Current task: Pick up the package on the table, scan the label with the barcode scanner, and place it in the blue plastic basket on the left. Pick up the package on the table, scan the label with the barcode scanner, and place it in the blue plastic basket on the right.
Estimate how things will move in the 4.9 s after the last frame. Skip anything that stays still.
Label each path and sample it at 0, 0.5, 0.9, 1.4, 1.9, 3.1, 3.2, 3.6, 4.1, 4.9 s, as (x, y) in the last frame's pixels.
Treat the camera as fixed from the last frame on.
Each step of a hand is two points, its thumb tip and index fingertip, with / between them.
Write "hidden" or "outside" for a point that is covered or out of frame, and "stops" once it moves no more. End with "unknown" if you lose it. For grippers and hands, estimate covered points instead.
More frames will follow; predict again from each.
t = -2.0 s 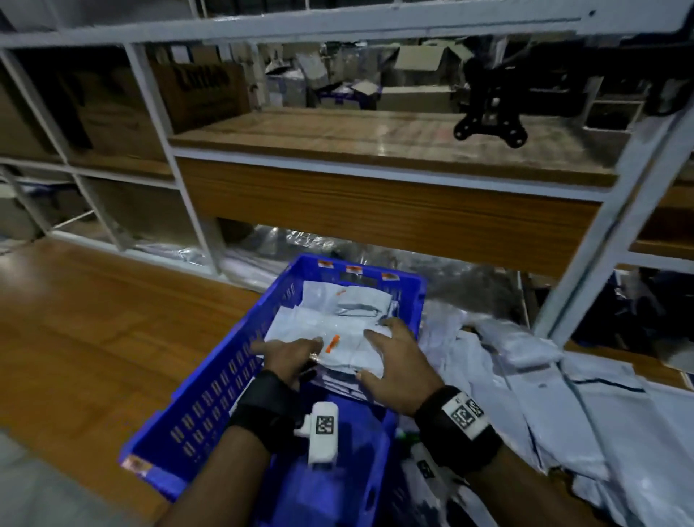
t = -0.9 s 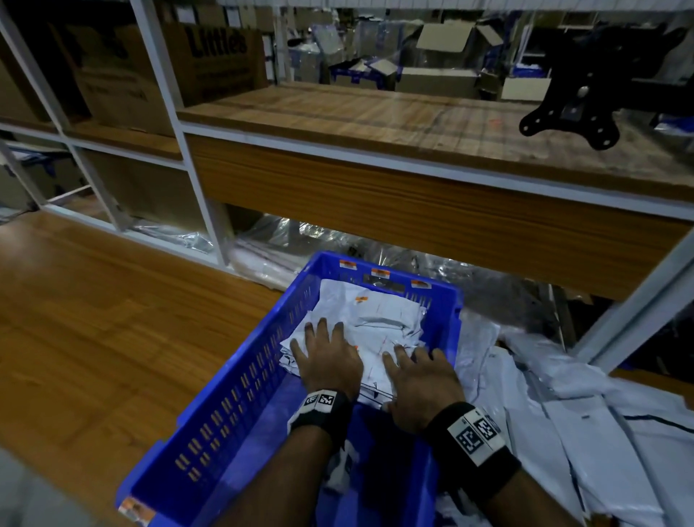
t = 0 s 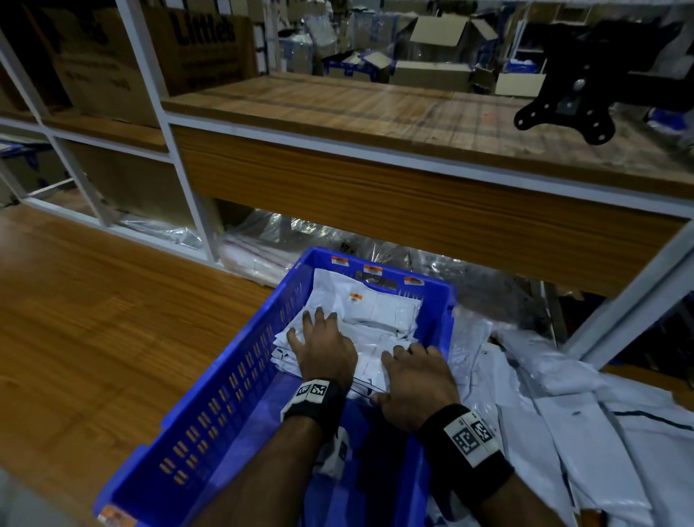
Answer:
white package with orange label: (356, 348) (352, 349) (365, 375) stops
left hand: (340, 338)/(335, 316) (329, 322)/(328, 309) (328, 303)/(328, 284) (425, 290)/(427, 269) (523, 482)/(509, 456) outside outside outside outside outside
right hand: (372, 392)/(388, 360) (368, 393)/(385, 360) (369, 386)/(382, 358) (446, 397)/(451, 371) outside/(523, 497) outside outside outside outside outside

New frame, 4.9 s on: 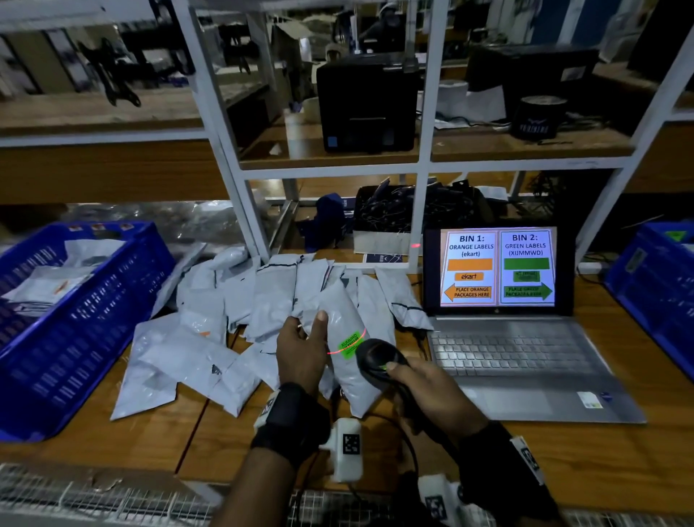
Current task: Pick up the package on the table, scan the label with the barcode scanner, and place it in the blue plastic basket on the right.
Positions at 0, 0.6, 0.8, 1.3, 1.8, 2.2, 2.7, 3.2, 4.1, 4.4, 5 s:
white package with green label: (347, 343) (341, 352) (342, 352) (330, 341) (358, 311) (440, 304) (679, 320) outside outside stops
black handheld barcode scanner: (388, 369) (374, 373) (374, 372) (404, 368) (399, 382) stops
left hand: (322, 306)/(315, 333) (314, 317)/(312, 330) (317, 316)/(316, 324) (296, 307)/(295, 325) (324, 272)/(314, 300) (403, 279)/(395, 274) (625, 302)/(597, 276) outside outside outside outside
right hand: (387, 363)/(384, 379) (375, 370)/(366, 373) (375, 369)/(367, 372) (391, 396)/(397, 383) (400, 366)/(399, 373) (464, 336)/(514, 301) outside outside outside outside outside

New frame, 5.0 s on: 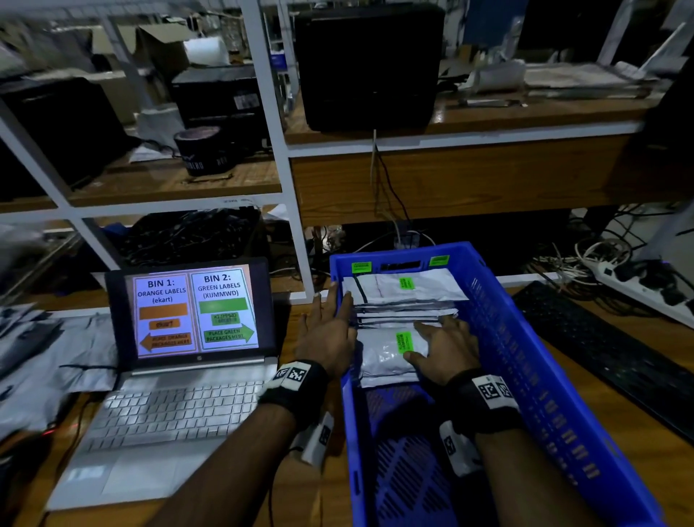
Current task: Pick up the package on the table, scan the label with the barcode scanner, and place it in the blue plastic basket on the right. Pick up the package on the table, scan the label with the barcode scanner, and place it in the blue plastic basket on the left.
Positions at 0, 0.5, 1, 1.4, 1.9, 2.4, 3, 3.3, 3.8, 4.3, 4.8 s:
white package with green label: (393, 348) (391, 348) (385, 349) (320, 371) (320, 371) hidden hidden hidden hidden hidden hidden
glossy white package with orange label: outside outside outside outside outside outside outside outside outside outside (28, 358)
left hand: (350, 328)/(348, 291) (349, 327)/(351, 292) (355, 323)/(344, 296) (199, 367)/(211, 352) outside outside outside outside outside outside outside
right hand: (403, 353)/(418, 320) (401, 346)/(418, 319) (395, 336)/(413, 313) (286, 362)/(319, 335) outside outside outside outside outside outside outside

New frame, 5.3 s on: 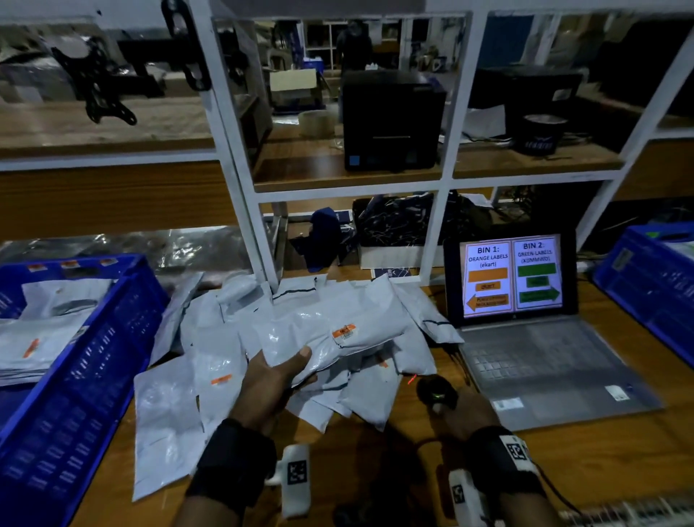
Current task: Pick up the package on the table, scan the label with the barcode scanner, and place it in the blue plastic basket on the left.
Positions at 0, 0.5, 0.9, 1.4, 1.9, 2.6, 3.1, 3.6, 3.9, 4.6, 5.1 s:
glossy white package with orange label: (334, 324) (345, 328) (338, 334) (335, 336) (336, 336) (346, 337) (322, 351) (187, 347) (81, 341) (5, 385) outside
black handheld barcode scanner: (439, 397) (416, 368) (400, 364) (392, 366) (392, 368) (440, 386) (448, 390) (434, 402) stops
left hand: (305, 350)/(305, 335) (337, 354)/(332, 339) (331, 361)/(327, 339) (326, 362)/(319, 342) (325, 364)/(317, 344) (343, 361)/(327, 340) (302, 374)/(294, 363) (71, 356)/(60, 351) outside outside outside
right hand: (433, 407)/(447, 402) (422, 356)/(426, 386) (408, 358)/(409, 377) (399, 360)/(400, 379) (398, 361)/(401, 382) (438, 413)/(442, 395) (433, 385)/(443, 373) (190, 360)/(206, 310) (58, 353)/(90, 308) outside outside

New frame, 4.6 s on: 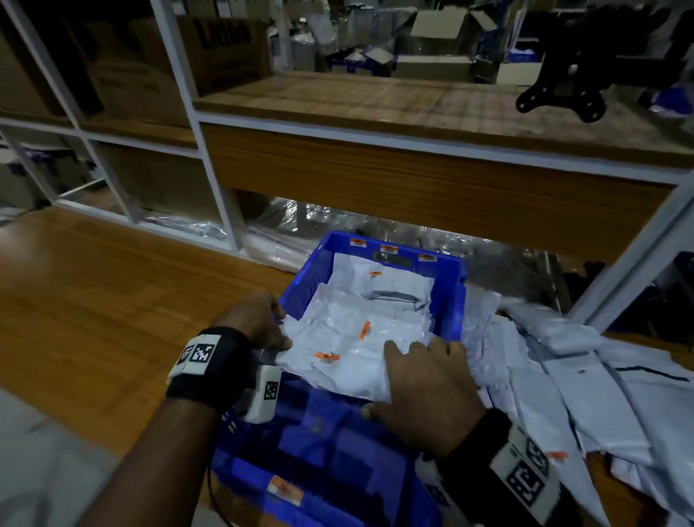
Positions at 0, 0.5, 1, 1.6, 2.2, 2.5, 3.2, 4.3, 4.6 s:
glossy white package with orange label: (338, 359) (296, 359) (301, 364) (321, 387) (319, 383) (317, 383) (345, 395) stops
left hand: (289, 344)/(279, 321) (266, 354)/(256, 332) (234, 368)/(226, 351) (235, 366)/(237, 366) (231, 369)/(233, 372) (230, 368)/(232, 372) (263, 375)/(241, 365) (596, 464)/(594, 450) (546, 468)/(538, 443)
right hand: (356, 412)/(394, 362) (310, 423)/(309, 321) (313, 408)/(315, 356) (321, 415)/(335, 369) (317, 405)/(339, 368) (312, 398)/(342, 365) (389, 362)/(401, 333) unknown

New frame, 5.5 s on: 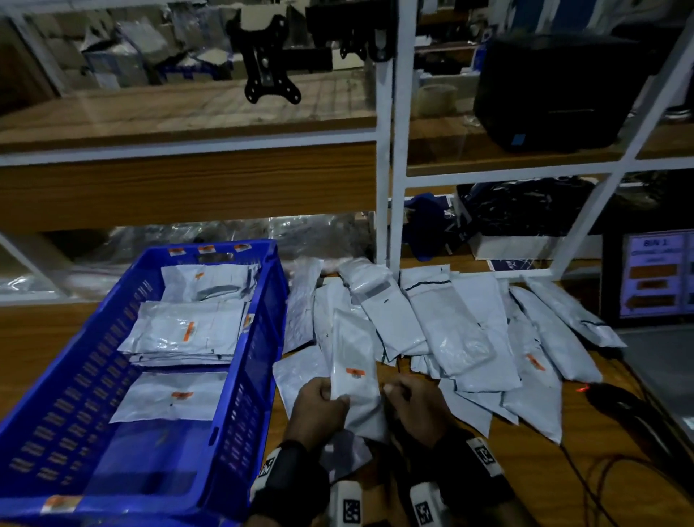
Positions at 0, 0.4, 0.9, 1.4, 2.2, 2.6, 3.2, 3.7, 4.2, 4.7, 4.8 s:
long white package with orange label: (355, 364) (357, 336) (466, 335) (499, 341) (493, 343) (496, 350) (480, 338) (393, 327) (215, 346) (161, 396) (158, 399)
black handheld barcode scanner: (631, 414) (631, 414) (633, 408) (662, 388) (616, 409) (646, 400) (643, 425) (671, 441) hidden hidden hidden
left hand: (343, 402)/(344, 402) (346, 375)/(352, 367) (463, 377)/(459, 364) (508, 387)/(498, 374) (510, 397)/(496, 380) (510, 403)/(495, 385) (496, 390)/(486, 374) (407, 378)/(396, 363) (217, 407)/(215, 391) (6, 425)/(3, 413) (8, 421)/(7, 411)
right hand: (390, 388)/(389, 396) (476, 363)/(467, 359) (646, 413)/(661, 419) (646, 388)/(646, 411) (592, 393)/(601, 435) (613, 385)/(615, 416) (631, 450)/(627, 432) (484, 350)/(483, 326) (222, 338)/(213, 275) (158, 392)/(152, 372) (157, 386)/(158, 374)

